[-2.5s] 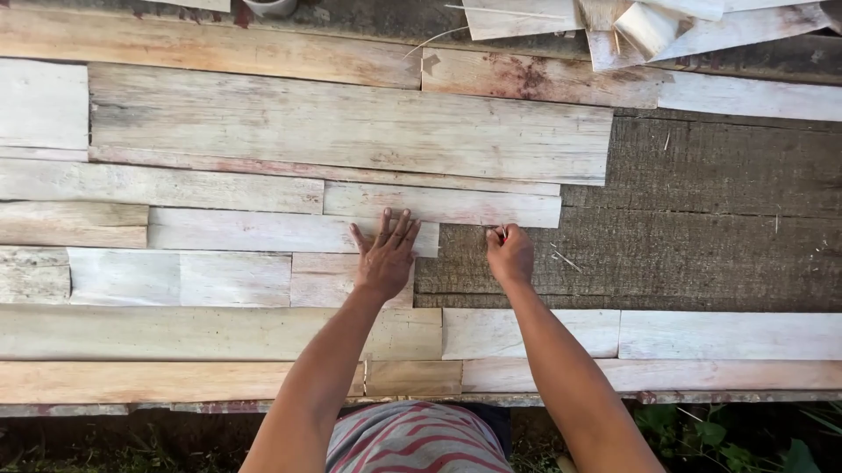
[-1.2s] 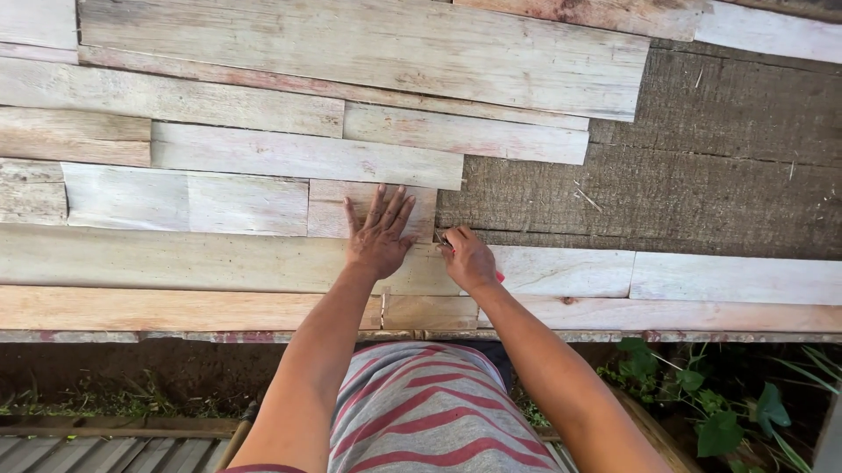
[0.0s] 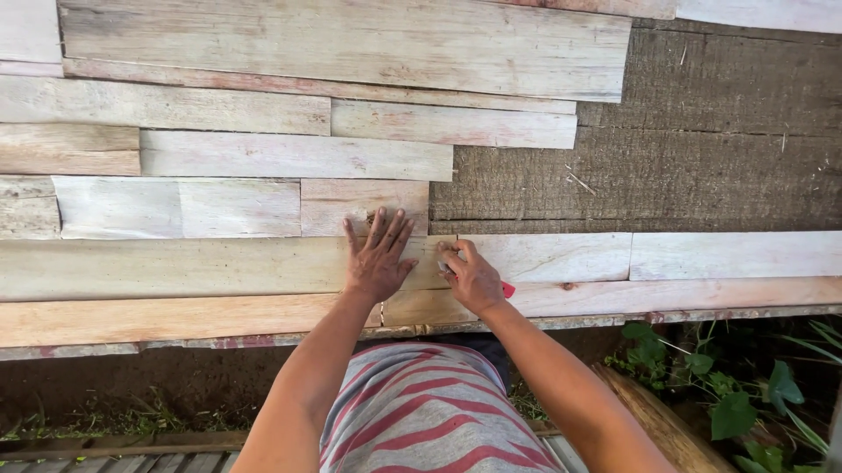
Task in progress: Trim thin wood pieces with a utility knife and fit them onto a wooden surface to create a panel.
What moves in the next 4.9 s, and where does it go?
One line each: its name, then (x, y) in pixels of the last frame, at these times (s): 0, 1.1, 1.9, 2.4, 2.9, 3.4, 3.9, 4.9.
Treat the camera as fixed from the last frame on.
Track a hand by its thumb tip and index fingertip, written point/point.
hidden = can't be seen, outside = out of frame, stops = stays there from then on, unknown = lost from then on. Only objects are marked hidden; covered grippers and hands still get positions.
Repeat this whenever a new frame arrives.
red utility knife: (482, 273) (475, 244) (424, 172) (414, 172) (416, 168) (426, 169) (432, 169) (444, 170)
left hand: (418, 259)/(411, 221) (383, 208)/(370, 177) (387, 178)/(369, 150) stops
right hand: (444, 272)/(442, 253) (439, 214)/(453, 214) (431, 174)/(437, 172) (420, 175)/(425, 171) (424, 169)/(430, 168) (431, 168)/(440, 169) (437, 168)/(448, 170) (453, 167)/(461, 171)

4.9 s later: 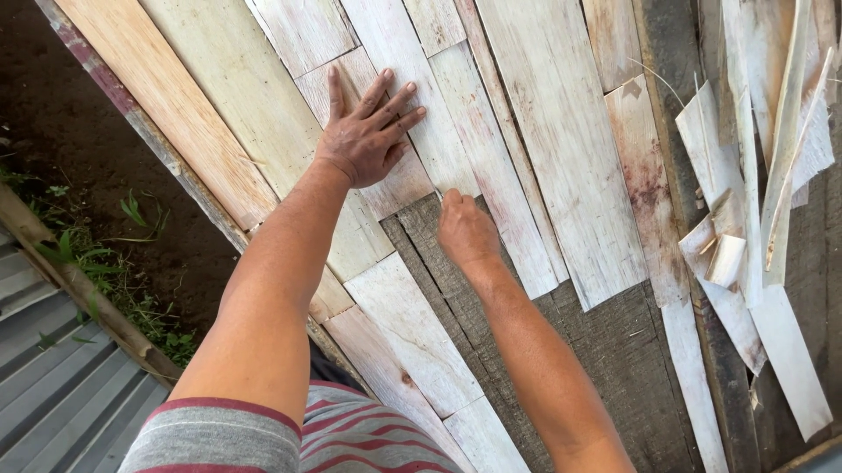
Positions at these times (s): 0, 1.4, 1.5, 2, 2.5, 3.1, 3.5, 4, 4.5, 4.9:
red utility knife: (439, 197) hidden hidden hidden (423, 249) (409, 232) (409, 238) (392, 226) (433, 230) (442, 214)
tiny wood sliver: hidden hidden hidden hidden hidden hidden (400, 201) (406, 196) (432, 209) (447, 200)
left hand: (408, 143)/(428, 110) (410, 145)/(429, 110) (411, 144)/(429, 111) (411, 148)/(434, 107) (400, 145)/(424, 106) (389, 144)/(406, 104) (388, 145)/(403, 104) (384, 149)/(403, 103) (397, 106)/(425, 68) (397, 94)/(427, 62)
right hand: (447, 205)/(447, 214) (457, 226)/(456, 234) (460, 229)/(458, 237) (464, 254)/(469, 259) (430, 223)/(446, 222) (421, 203)/(428, 210) (427, 210)/(425, 219) (410, 189)/(404, 205) (446, 202)/(440, 213) (442, 199)/(445, 209)

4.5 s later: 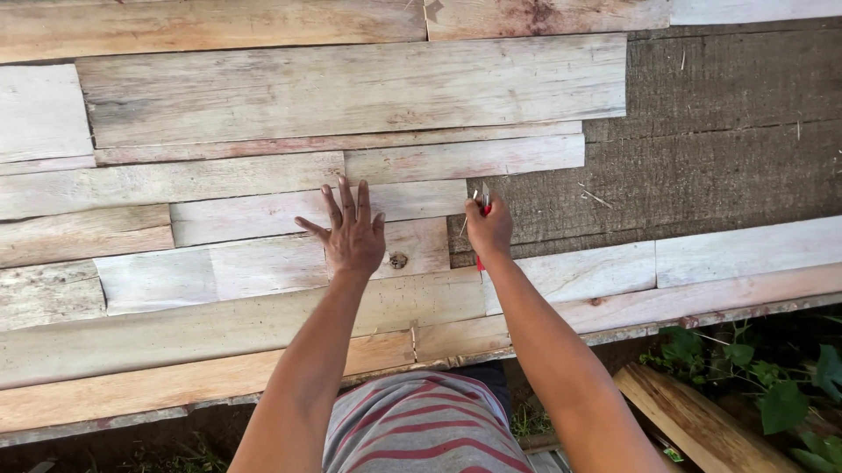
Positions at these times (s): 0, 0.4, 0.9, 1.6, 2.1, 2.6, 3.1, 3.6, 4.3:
red utility knife: (484, 223) (476, 206) (481, 217) (472, 259) (473, 230) (444, 55) (449, 28) (455, 219) (468, 231)
tiny wood sliver: (467, 217) (467, 196) (467, 207) (453, 245) (452, 223) (415, 34) hidden hidden hidden
left hand: (381, 213)/(362, 181) (372, 209)/(358, 177) (333, 217)/(311, 186) (334, 258)/(322, 223) (336, 228)/(318, 189) (371, 72)/(352, 19) (363, 74)/(342, 21) (391, 217)/(381, 178) (390, 222)/(379, 184)
right hand: (467, 204)/(474, 210) (464, 201)/(473, 201) (461, 216)/(470, 219) (449, 251)/(458, 251) (450, 213)/(456, 209) (427, 16)/(438, 16) outside (454, 218)/(446, 183) (455, 223)/(451, 188)

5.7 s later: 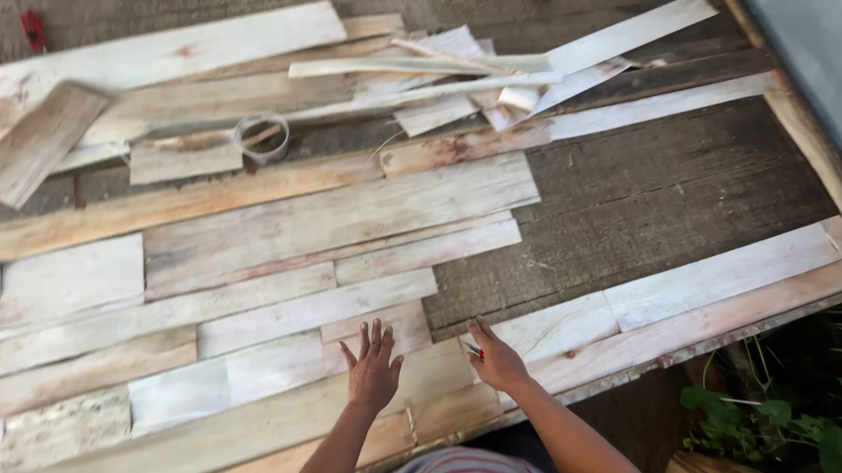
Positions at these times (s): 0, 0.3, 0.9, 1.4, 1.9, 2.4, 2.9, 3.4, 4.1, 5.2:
red utility knife: (478, 353) (522, 289) (568, 155) (552, 140) (583, 157) (587, 190) (599, 231) (613, 233) (614, 209) (613, 212)
wide veneer piece with frayed end: (563, 92) (563, 92) (563, 92) (569, 83) (593, 104) (596, 133) (609, 171) (623, 176) (619, 154) (615, 156)
left hand: (401, 357)/(390, 328) (444, 299)/(444, 281) (504, 153)/(481, 151) (494, 131)/(476, 129) (526, 166)/(497, 156) (524, 200)/(497, 179) (534, 231)/(514, 203) (544, 228)/(530, 202) (549, 198)/(538, 185) (542, 212)/(535, 203)
right hand: (468, 357)/(469, 321) (511, 290)/(513, 265) (560, 130)/(557, 134) (547, 114)/(547, 122) (585, 136)/(583, 137) (586, 171)/(588, 173) (600, 210)/(602, 212) (615, 213)/(617, 214) (608, 190)/(612, 191) (601, 192)/(605, 193)

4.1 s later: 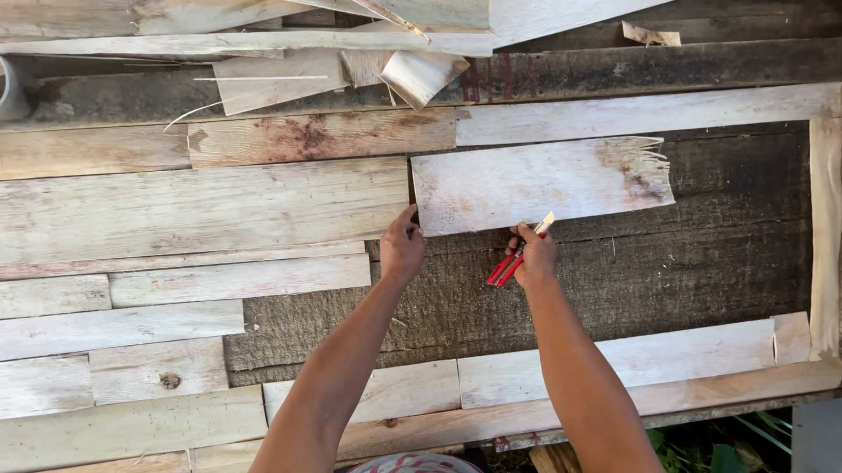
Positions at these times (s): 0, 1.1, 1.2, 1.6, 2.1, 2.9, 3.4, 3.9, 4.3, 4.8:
red utility knife: (517, 252) (514, 256) (513, 258) (513, 260) (504, 295) (529, 365) (626, 272) (611, 195) (602, 176) (604, 182)
left hand: (420, 233)/(417, 208) (407, 249)/(407, 231) (409, 248)/(408, 231) (413, 249)/(411, 232) (402, 286)/(399, 269) (424, 359)/(419, 332) (558, 275)/(555, 243) (594, 192)/(581, 161) stops
right hand: (519, 226)/(524, 227) (510, 225)/(514, 228) (509, 227)/(512, 229) (510, 226)/(513, 229) (502, 271)/(506, 274) (516, 348)/(518, 348) (615, 254)/(618, 258) (604, 187)/(606, 192) (588, 184)/(597, 186) (585, 185)/(597, 187)

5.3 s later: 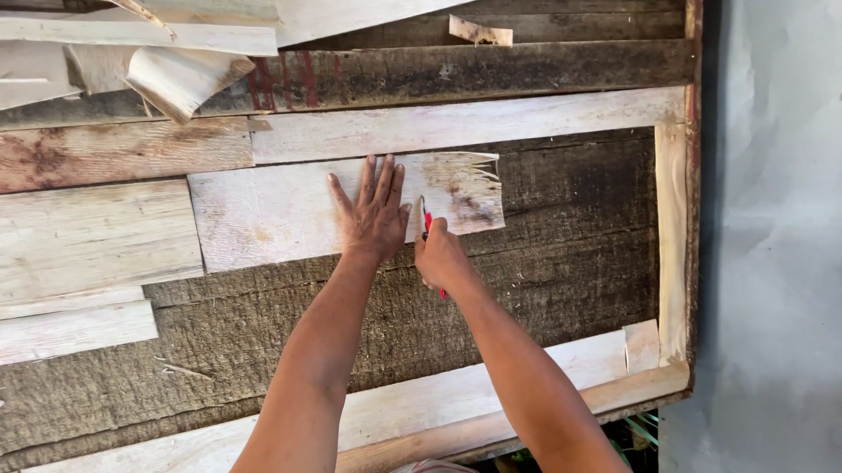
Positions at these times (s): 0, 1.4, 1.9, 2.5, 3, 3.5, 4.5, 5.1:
red utility knife: (430, 236) (350, 204) (263, 41) (252, 64) outside (411, 214) (432, 333) (426, 278)
thin tapered wood stick: (145, 16) (145, 16) (145, 16) (145, 16) outside (339, 65) (391, 253) (404, 242)
long narrow veneer strip: (79, 28) (79, 28) outside outside (26, 88) stops
left hand: (410, 202)/(401, 167) (240, 188)/(229, 167) (164, 115)/(131, 88) (169, 113)/(138, 89) (175, 115)/(144, 92) (286, 152)/(238, 105) (404, 221)/(403, 189) (405, 218)/(399, 174)
right hand: (419, 242)/(428, 245) (325, 209)/(341, 206) (254, 63)/(261, 34) (232, 86)/(260, 67) (172, 14)/(190, 14) (383, 196)/(390, 199) (416, 334)/(426, 339) (411, 283)/(423, 273)

